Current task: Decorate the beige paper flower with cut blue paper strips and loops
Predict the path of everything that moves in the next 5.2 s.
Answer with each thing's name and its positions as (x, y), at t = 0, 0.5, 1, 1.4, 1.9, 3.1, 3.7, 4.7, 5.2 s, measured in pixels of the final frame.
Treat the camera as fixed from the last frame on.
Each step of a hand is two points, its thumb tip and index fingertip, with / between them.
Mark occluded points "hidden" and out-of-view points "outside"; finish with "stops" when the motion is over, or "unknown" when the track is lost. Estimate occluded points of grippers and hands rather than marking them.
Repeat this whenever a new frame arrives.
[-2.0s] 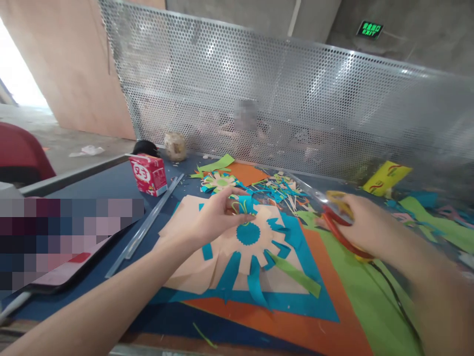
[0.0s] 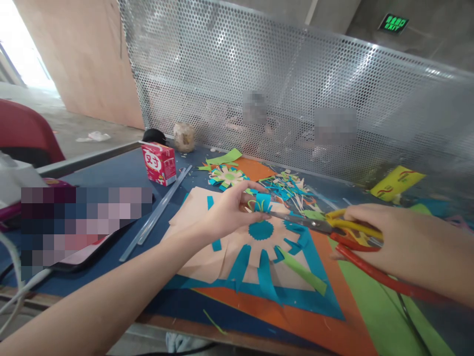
beige paper flower with blue center and ribbons: (261, 229) (260, 229) (261, 230) (262, 232) (262, 232) (264, 234) (263, 234) (249, 215) (256, 212)
left hand: (269, 218)/(267, 195) (268, 217)/(266, 194) (269, 219)/(267, 195) (271, 222)/(270, 195) (267, 223)/(271, 193) (272, 224)/(274, 193) (270, 223)/(273, 194) (247, 185)/(246, 184) (248, 183)/(251, 172)
right hand: (339, 240)/(339, 225) (340, 238)/(343, 222) (335, 236)/(341, 218) (336, 237)/(343, 220) (339, 237)/(347, 216) (336, 240)/(338, 222) (330, 243)/(338, 231) (288, 207)/(283, 197) (268, 206)/(267, 204)

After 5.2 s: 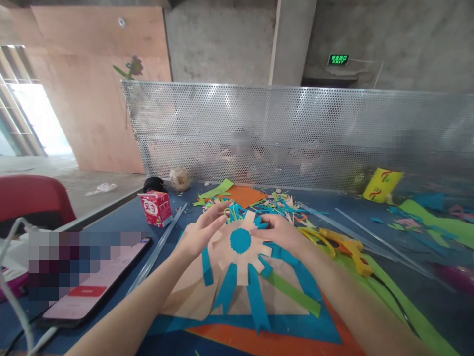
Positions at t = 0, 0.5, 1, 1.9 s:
beige paper flower with blue center and ribbons: (240, 240) (244, 260) (243, 262) (251, 260)
left hand: (227, 216)/(232, 205) (238, 225)/(238, 224) (233, 216)/(237, 223) (222, 207)/(220, 201)
right hand: (249, 233)/(251, 231) (251, 248)/(252, 245) (252, 250)/(250, 246) (260, 248)/(264, 250)

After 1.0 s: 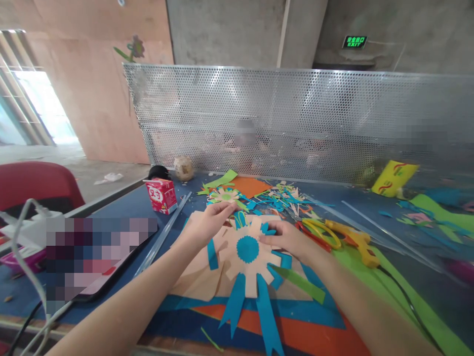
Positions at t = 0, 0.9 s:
left hand: (238, 204)/(241, 211) (227, 194)/(225, 188)
right hand: (256, 238)/(254, 234) (264, 236)/(268, 239)

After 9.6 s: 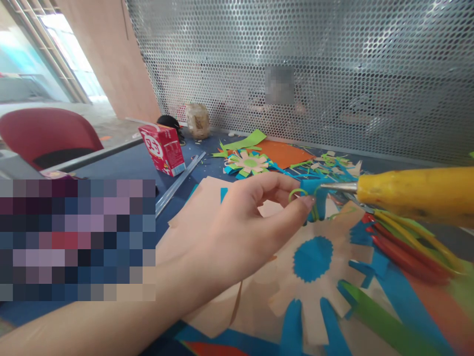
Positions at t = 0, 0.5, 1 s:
left hand: (313, 201)/(309, 206) (317, 198)/(308, 204) (307, 189)/(305, 212)

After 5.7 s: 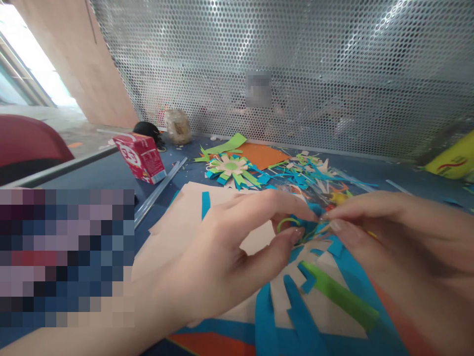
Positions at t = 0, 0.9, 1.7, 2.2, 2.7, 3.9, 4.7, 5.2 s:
beige paper flower with blue center and ribbons: (295, 255) (296, 256) (294, 256) (292, 258) (284, 249) (286, 262) (279, 254) (270, 244)
left hand: (290, 237)/(317, 225) (288, 236)/(317, 223) (291, 237)/(319, 214) (276, 220)/(289, 183) (261, 198)/(267, 175) (261, 191)/(260, 165) (202, 142)/(201, 133) unknown

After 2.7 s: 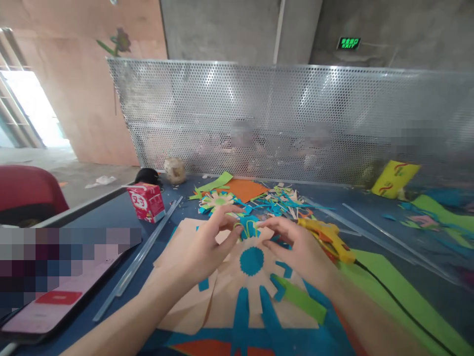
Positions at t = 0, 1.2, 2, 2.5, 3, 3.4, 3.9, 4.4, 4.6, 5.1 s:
left hand: (239, 229)/(242, 213) (239, 224)/(237, 207) (201, 193)/(201, 189) unknown
right hand: (266, 240)/(258, 227) (263, 244)/(255, 231) (262, 244)/(256, 232) (262, 242)/(254, 227) (259, 230)/(256, 208) (262, 230)/(254, 231) (295, 145)/(290, 141) (246, 209)/(241, 205) (260, 210)/(256, 209) (248, 226)/(242, 216)

